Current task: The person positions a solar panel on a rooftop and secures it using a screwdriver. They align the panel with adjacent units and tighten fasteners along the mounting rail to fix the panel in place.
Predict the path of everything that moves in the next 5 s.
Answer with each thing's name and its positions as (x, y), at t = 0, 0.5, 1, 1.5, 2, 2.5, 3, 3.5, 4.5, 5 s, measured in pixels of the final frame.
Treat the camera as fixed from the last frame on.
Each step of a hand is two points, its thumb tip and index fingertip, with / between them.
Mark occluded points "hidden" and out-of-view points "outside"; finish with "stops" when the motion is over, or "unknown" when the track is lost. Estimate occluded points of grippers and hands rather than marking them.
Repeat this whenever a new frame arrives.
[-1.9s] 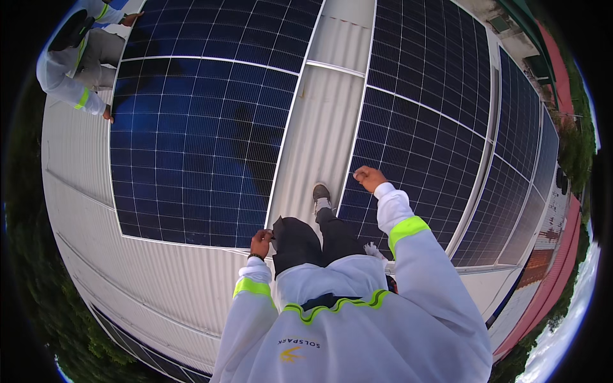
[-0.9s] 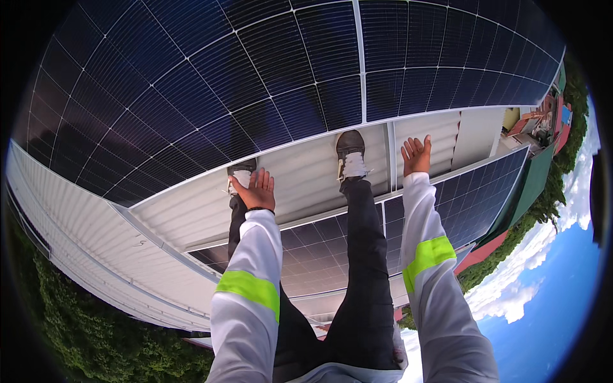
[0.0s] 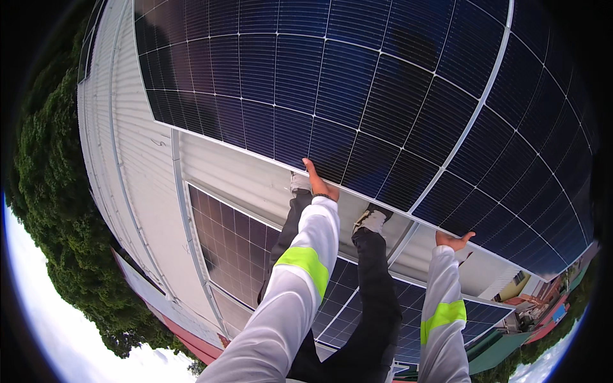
dark blue solar panel with silver frame: (479, 38) (529, 130) (516, 128) (482, 65) (451, 65) (441, 71) (422, 74) (399, 76) (352, 73) (333, 65)
left hand: (303, 160)/(317, 157) (293, 165)/(308, 158) (323, 176)/(329, 174) (324, 170)/(345, 154) (335, 168)/(357, 163) (336, 162)/(360, 164) (324, 151)/(353, 162) (318, 151)/(343, 159) (298, 138)/(320, 143) (290, 133)/(312, 140)
right hand: (476, 231)/(468, 218) (469, 240)/(459, 223) (479, 237)/(468, 220) (483, 225)/(473, 206) unknown

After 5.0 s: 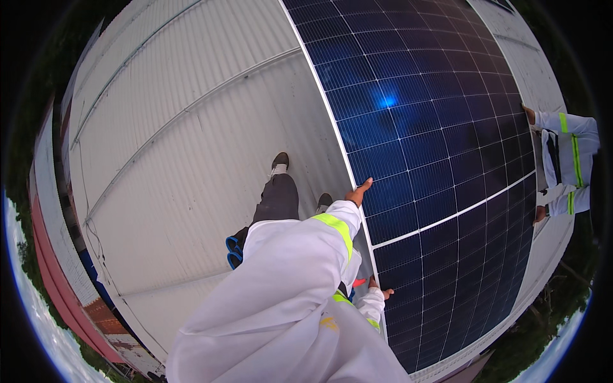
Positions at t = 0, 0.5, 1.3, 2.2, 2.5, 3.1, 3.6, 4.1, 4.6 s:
dark blue solar panel with silver frame: (471, 209) (473, 202) (480, 200) (475, 202) (476, 205) (472, 201) stops
left hand: (371, 180)/(364, 189) (371, 169)/(358, 182) (360, 160)/(365, 170) (356, 156)/(360, 167) (355, 158)/(358, 169) (351, 157)/(355, 166) (351, 159)/(358, 169) (345, 164)/(353, 172) (351, 162)/(358, 169)

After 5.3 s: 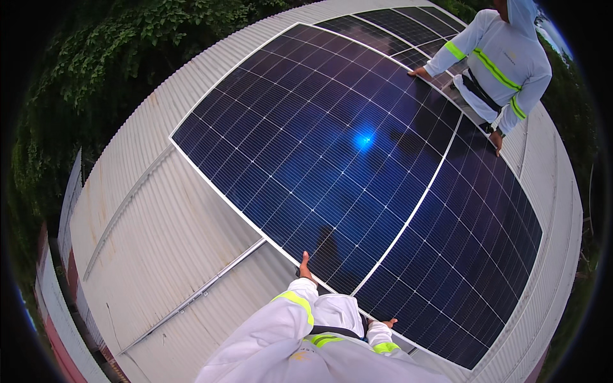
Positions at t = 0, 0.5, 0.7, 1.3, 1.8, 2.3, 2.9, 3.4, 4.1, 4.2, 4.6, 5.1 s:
dark blue solar panel with silver frame: (425, 193) (424, 200) (428, 197) (423, 198) (417, 200) (419, 192) (419, 191) (416, 196) (414, 198) (414, 197) (432, 186) (432, 186)
left hand: (305, 250)/(313, 251) (302, 244)/(317, 251) (301, 240)/(311, 248) (296, 246)/(307, 251) (293, 244)/(306, 248) (289, 243)/(300, 250) (286, 242)/(295, 253) (284, 244)/(297, 251) (301, 250)/(293, 264) (306, 253)/(293, 267) (314, 260)/(300, 265) (369, 289)/(353, 289)
right hand: (398, 319)/(387, 315) (405, 325)/(394, 320) (401, 329)/(391, 321) (396, 332)/(385, 325) (389, 333)/(375, 322) (387, 335)/(376, 323) (386, 334)/(377, 324) (389, 331)/(378, 322) (382, 329)/(365, 329) (378, 328)/(363, 331) (388, 310)/(380, 316) (405, 335)/(397, 341)

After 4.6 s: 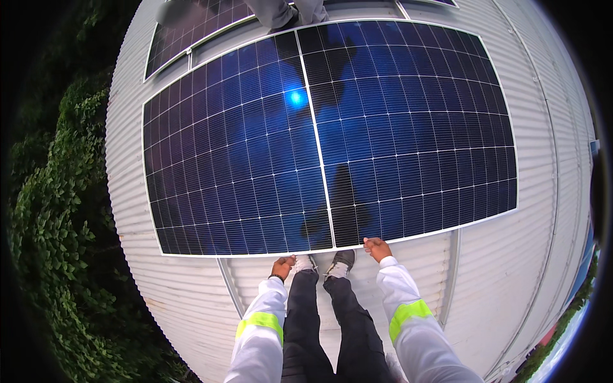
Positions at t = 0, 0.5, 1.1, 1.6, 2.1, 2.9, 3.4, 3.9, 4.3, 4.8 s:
left hand: (293, 254)/(292, 259) (332, 249)/(327, 252) (274, 248)/(268, 250) (294, 256)/(290, 259) (299, 256)/(293, 258) (297, 266)/(302, 274) (273, 249)/(283, 247) stops
right hand: (364, 239)/(365, 244) (387, 250)/(387, 254) (339, 253)/(343, 256) (345, 250)/(351, 253) (353, 261)/(354, 266) (382, 251)/(385, 259) (402, 233)/(392, 230) stops

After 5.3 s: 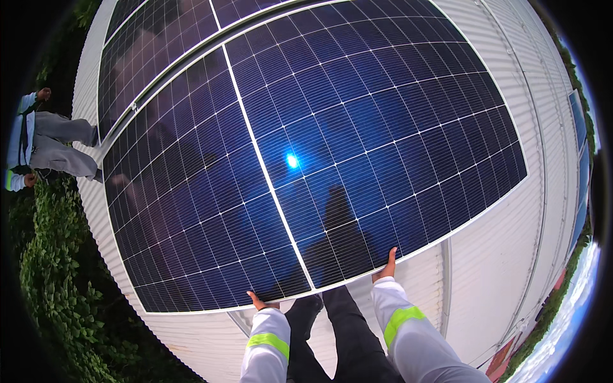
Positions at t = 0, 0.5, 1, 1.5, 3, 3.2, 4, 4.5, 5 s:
dark blue solar panel with silver frame: (258, 155) (256, 149) (259, 155) (258, 152) (256, 145) (246, 143) stops
left hand: (246, 291)/(258, 284) (247, 292)/(260, 286) (250, 291)/(259, 284) (251, 292)/(260, 286) (267, 295)/(280, 303) (299, 297)/(294, 300) outside/(272, 377) outside/(295, 377) (556, 298)/(542, 287)
right hand: (397, 248)/(384, 245) (398, 248)/(385, 246) (398, 247)/(385, 245) (398, 248)/(386, 247) (395, 252)/(384, 261) (377, 268)/(383, 277) outside (498, 379)/(492, 375) unknown

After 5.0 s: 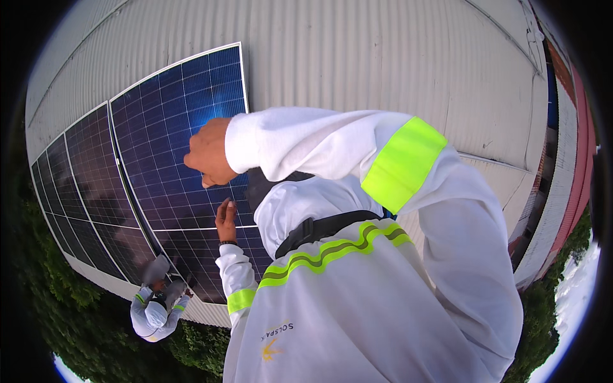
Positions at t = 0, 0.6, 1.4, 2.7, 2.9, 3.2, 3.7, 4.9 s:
left hand: (230, 205)/(230, 201) (223, 163)/(228, 167) (218, 89)/(228, 98) (68, 72)/(73, 76) (96, 78)/(103, 77) (125, 28)/(131, 24) (86, 70)/(91, 69) (128, 137)/(135, 141)
right hand: (210, 183)/(211, 166) (60, 168)/(62, 165) unknown

